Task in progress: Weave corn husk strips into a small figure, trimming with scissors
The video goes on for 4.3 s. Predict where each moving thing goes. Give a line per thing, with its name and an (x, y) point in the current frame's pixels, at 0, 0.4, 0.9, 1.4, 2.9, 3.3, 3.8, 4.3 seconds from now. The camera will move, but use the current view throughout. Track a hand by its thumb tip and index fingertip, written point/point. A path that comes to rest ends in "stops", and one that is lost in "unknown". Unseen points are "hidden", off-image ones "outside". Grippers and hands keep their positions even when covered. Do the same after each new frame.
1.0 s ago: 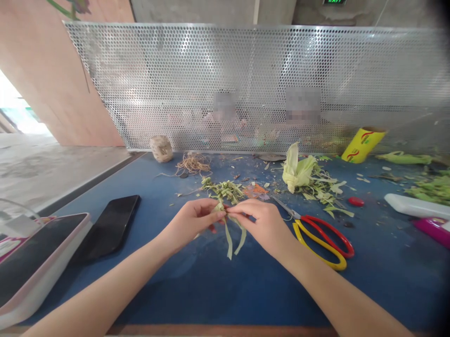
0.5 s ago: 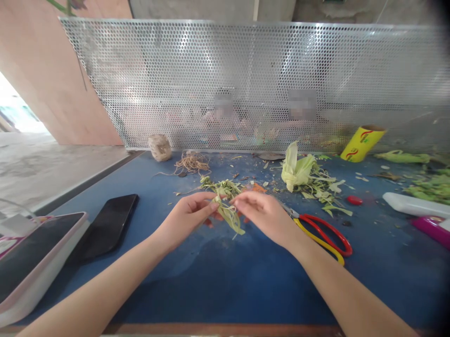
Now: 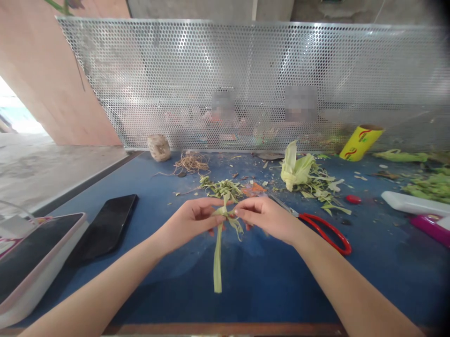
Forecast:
woven green corn husk strips: (224, 213) (226, 216) (225, 218) (226, 222) (229, 207) (230, 210) (236, 205) (228, 210)
left hand: (226, 219)/(230, 204) (230, 221)/(231, 220) (232, 226)/(226, 226) (232, 230)/(224, 213) (219, 207)/(219, 210) (219, 210)/(219, 217) (220, 213)/(216, 218) (225, 220)/(221, 226)
right hand: (235, 212)/(233, 219) (236, 212)/(237, 221) (241, 217)/(248, 227) (224, 232)/(218, 226) (235, 210)/(225, 212) (226, 213)/(231, 221) (235, 203)/(237, 209) (225, 216)/(230, 213)

